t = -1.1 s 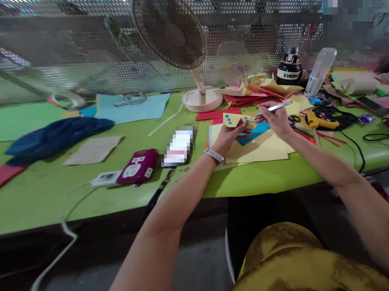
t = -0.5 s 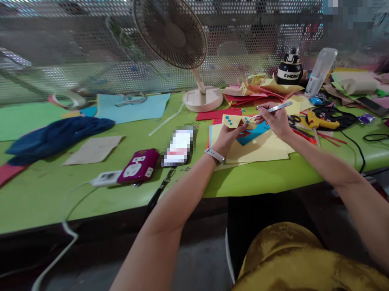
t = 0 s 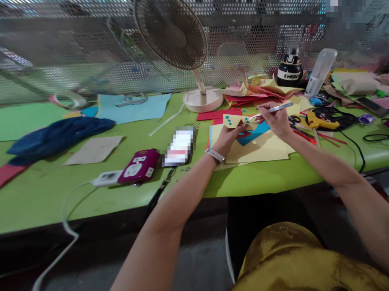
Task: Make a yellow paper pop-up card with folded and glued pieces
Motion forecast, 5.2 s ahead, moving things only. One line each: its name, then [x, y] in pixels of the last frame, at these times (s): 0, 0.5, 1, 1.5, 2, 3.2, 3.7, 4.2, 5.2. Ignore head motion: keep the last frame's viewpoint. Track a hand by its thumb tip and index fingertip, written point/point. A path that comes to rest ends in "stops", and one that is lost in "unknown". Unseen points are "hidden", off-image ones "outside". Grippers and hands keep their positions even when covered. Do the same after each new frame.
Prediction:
yellow paper piece with blue dots: [239, 121] [240, 122] [240, 122] [240, 122] [239, 122] [239, 121] [235, 117] [230, 114] [234, 115]
silver metal tweezers: [272, 110] [273, 110] [272, 110] [272, 110] [272, 110] [276, 108] [280, 103] [277, 135] [277, 141]
yellow hot glue gun: [320, 122] [320, 122] [320, 122] [320, 122] [320, 122] [320, 122] [320, 122] [320, 122] [321, 114]
left hand: [250, 126]/[244, 125] [250, 125]/[243, 125] [250, 126]/[244, 125] [250, 124]/[243, 125] [250, 124]/[243, 125] [248, 123]/[243, 125] [244, 124]/[239, 124] [241, 120]/[237, 122] [244, 120]/[240, 122]
right hand: [255, 104]/[258, 110] [253, 105]/[256, 110] [253, 105]/[256, 110] [253, 105]/[256, 111] [253, 106]/[256, 110] [257, 101]/[261, 107] [261, 98]/[261, 102] [275, 132]/[265, 136] [325, 119]/[323, 114]

